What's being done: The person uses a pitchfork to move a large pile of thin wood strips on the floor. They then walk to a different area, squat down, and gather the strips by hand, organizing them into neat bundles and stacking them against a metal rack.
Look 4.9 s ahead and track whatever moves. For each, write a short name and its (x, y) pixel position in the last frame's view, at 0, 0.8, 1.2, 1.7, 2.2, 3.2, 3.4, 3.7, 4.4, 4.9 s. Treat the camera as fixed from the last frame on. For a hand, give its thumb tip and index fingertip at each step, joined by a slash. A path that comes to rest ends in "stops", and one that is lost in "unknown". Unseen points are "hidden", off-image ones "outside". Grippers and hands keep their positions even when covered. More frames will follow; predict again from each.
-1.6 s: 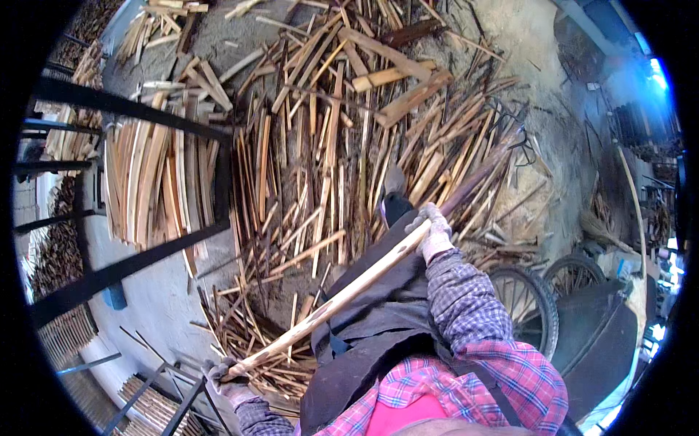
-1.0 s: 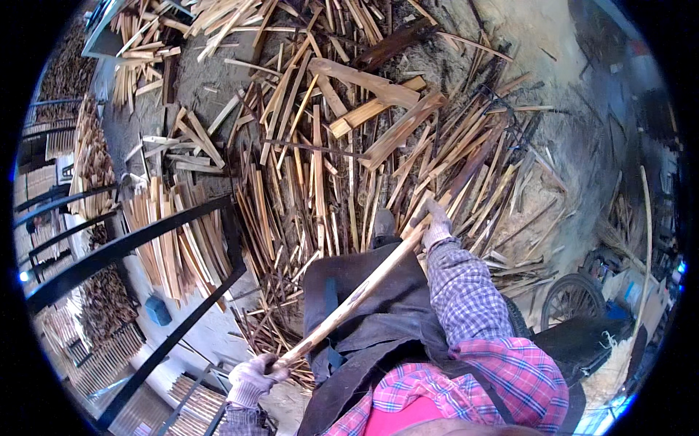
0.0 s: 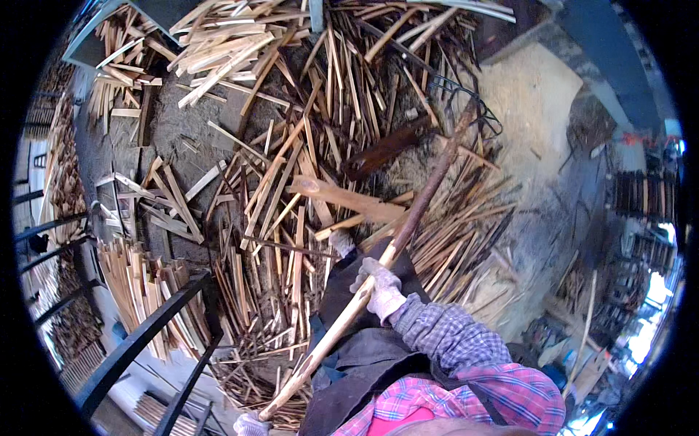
pitchfork with long wooden handle: (391, 253) (444, 34) (453, 24) (471, 49) (448, 35) (443, 93) (438, 78) (438, 84) (438, 165) (436, 133)
bunch of thin wood strips: (421, 31) (421, 31) (421, 31) (421, 31) outside outside outside (410, 2) (387, 73) (415, 31)
left hand: (275, 418)/(265, 416) (453, 138)/(438, 145) (491, 99)/(482, 111) (515, 159)/(506, 171) (487, 146)/(475, 160) (462, 255)/(445, 268) (461, 240)/(445, 256) (461, 240)/(444, 255) (413, 355)/(399, 358) (393, 341)/(384, 344)
right hand: (367, 261)/(365, 269) (427, 9)/(432, 15) (440, 19)/(443, 25) (458, 42)/(456, 48) (437, 41)/(438, 48) (430, 104)/(432, 111) (423, 97)/(427, 100) (422, 84)/(425, 90) (423, 160)/(425, 164) (416, 136)/(418, 142)

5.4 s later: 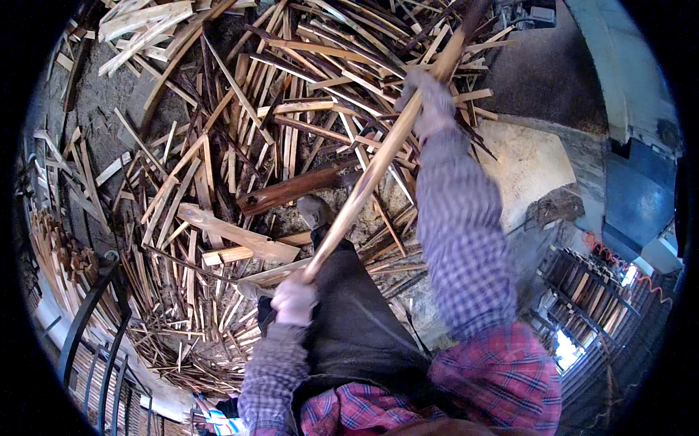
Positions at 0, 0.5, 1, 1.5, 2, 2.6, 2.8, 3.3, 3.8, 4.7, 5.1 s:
pitchfork with long wooden handle: (402, 129) (409, 140) (408, 131) (408, 136) (401, 177) (369, 220) (368, 247) (350, 245) (272, 356) (265, 332) (238, 368)
bunch of thin wood strips: (371, 65) (371, 65) (371, 65) (371, 65) (397, 100) (386, 138) (389, 155) (364, 126) (258, 231) (283, 185) (241, 227)
left hand: (316, 284)/(308, 279) (366, 312)/(358, 319) (371, 303)/(367, 310) (367, 309)/(364, 310) (356, 364)/(353, 366) (325, 388)/(329, 386) (328, 413)/(329, 412) (322, 398)/(324, 399) (278, 428)/(284, 422) (257, 416)/(261, 418) (246, 425)/(246, 424)
right hand: (402, 85)/(404, 93) (388, 145)/(389, 157) (387, 138)/(388, 148) (383, 137)/(387, 148) (374, 180)/(372, 189) (343, 209)/(345, 221) (339, 236)/(344, 246) (334, 230)/(334, 237) (277, 325)/(280, 328) (277, 285)/(286, 282) (258, 324)/(264, 321)

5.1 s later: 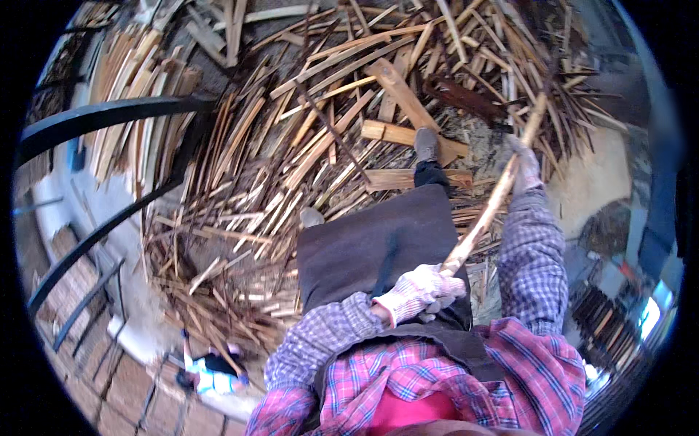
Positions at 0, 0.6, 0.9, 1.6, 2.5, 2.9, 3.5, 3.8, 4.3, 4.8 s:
pitchfork with long wooden handle: (519, 155) (468, 178) (478, 166) (349, 224) (487, 193) (437, 217) (379, 264) (372, 268) (354, 295) (346, 298)
bunch of thin wood strips: (524, 65) (508, 95) (508, 115) (474, 119) (457, 122) (457, 122) (433, 136) (427, 143) (412, 120) (399, 133)
left hand: (463, 290)/(450, 297) (342, 330)/(339, 332) (338, 327)/(320, 323) (206, 348)/(196, 342) (393, 304)/(379, 301) (301, 342)/(289, 332) (261, 363)/(252, 354) (267, 364)/(252, 358) (271, 362)/(269, 361) (264, 360)/(266, 352)
right hand: (514, 140)/(513, 144) (449, 175)/(444, 181) (484, 137)/(479, 142) (317, 247)/(317, 246) (495, 159)/(491, 165) (431, 197)/(430, 200) (383, 238)/(382, 239) (388, 232)/(389, 232) (419, 214)/(411, 220) (416, 223)/(415, 220)

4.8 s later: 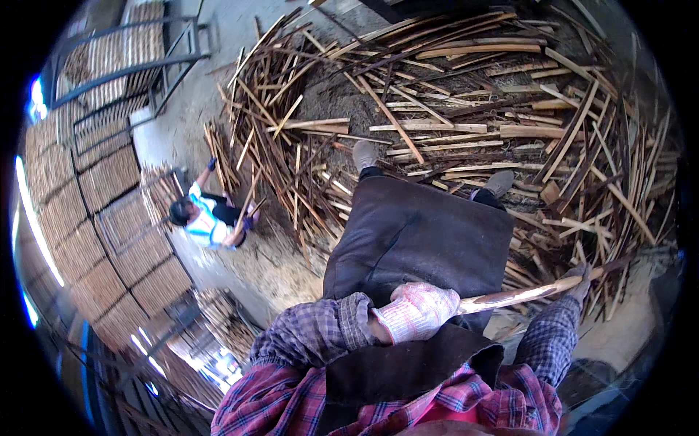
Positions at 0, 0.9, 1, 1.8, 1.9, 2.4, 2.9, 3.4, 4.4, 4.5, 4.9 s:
pitchfork with long wooden handle: (541, 291) (538, 248) (539, 249) (419, 227) (405, 207) (438, 220) (511, 237) (420, 252) (439, 228) (395, 221) (320, 218)
bunch of thin wood strips: (601, 185) (595, 225) (594, 225) (542, 249) (532, 234) (555, 235) (555, 235) (505, 227) (506, 191) (491, 166) (449, 183)
left hand: (434, 315)/(440, 303) (375, 249)/(372, 225) (380, 249)/(377, 224) (249, 204)/(248, 183) (223, 192)/(223, 175) (230, 179)/(226, 167) (332, 246)/(323, 223) (261, 224)/(259, 204) (245, 227)/(238, 208) (234, 219)/(231, 204) (181, 201)/(177, 193)
right hand: (592, 268)/(583, 262) (559, 238)/(553, 240) (559, 239)/(554, 241) (450, 215)/(447, 215) (389, 193)/(387, 192) (402, 208)/(399, 206) (530, 219)/(523, 219) (460, 240)/(456, 239) (465, 212)/(457, 209) (433, 209)/(425, 208) (293, 203)/(291, 203)

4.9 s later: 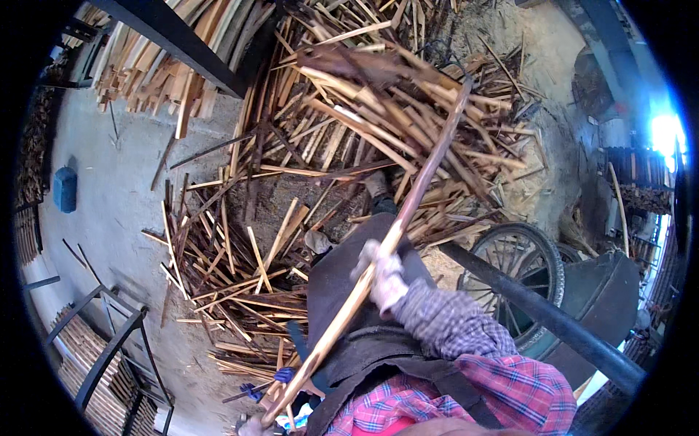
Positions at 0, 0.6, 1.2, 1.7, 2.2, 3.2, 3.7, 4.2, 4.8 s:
pitchfork with long wooden handle: (393, 234) (436, 157) (397, 180) (384, 177) (366, 272) (400, 254) (373, 320) (375, 342) (347, 369)
bunch of thin wood strips: (404, 109) (381, 122) (381, 122) (381, 122) (360, 144) (377, 138) (298, 199) stops
left hand: (279, 416)/(266, 416) (317, 343)/(311, 340) (339, 367)/(325, 374) (315, 409)/(306, 412) (310, 426)/(305, 427) (255, 435)/(257, 435) outside outside outside
right hand: (367, 246)/(365, 253) (430, 140)/(427, 149) (384, 194)/(384, 201) (380, 156)/(378, 164) (349, 265)/(350, 271) (392, 241)/(391, 250) (360, 307)/(361, 313) (357, 308)/(359, 314) (326, 261)/(334, 267)

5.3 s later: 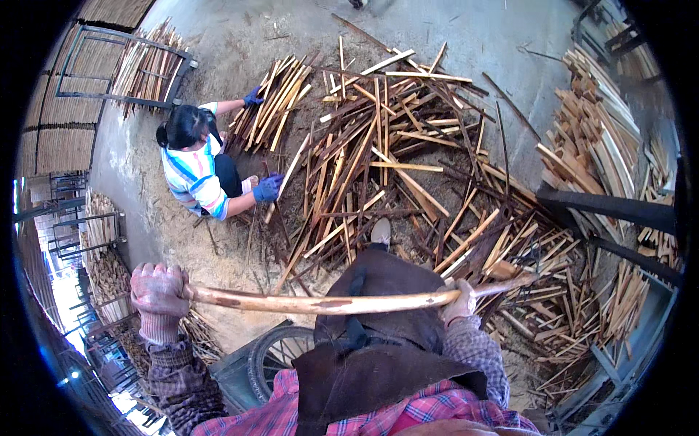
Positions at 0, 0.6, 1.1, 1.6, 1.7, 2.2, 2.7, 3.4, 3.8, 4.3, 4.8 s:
pitchfork with long wooden handle: (404, 302) (411, 293) (404, 295) (389, 301) (385, 299) (361, 300) (370, 266) (364, 196) (337, 205) (319, 254) (298, 300)
left hand: (182, 280)/(175, 279) (187, 271)/(182, 268) (183, 276)/(179, 275) (183, 282)/(177, 279) (183, 283)/(177, 278) (187, 284)/(181, 278) (194, 237)/(190, 230) (206, 143)/(201, 141) (170, 166)/(168, 169) (190, 282)/(195, 257) (171, 336)/(168, 342)
right hand: (459, 280)/(456, 287) (458, 277)/(455, 280) (465, 275)/(461, 279) (467, 276)/(461, 280) (467, 276)/(463, 281) (473, 273)/(463, 277) (481, 259)/(473, 263) (480, 227)/(461, 233) (456, 205)/(440, 212) (427, 210)/(415, 219) (447, 222)/(435, 229)

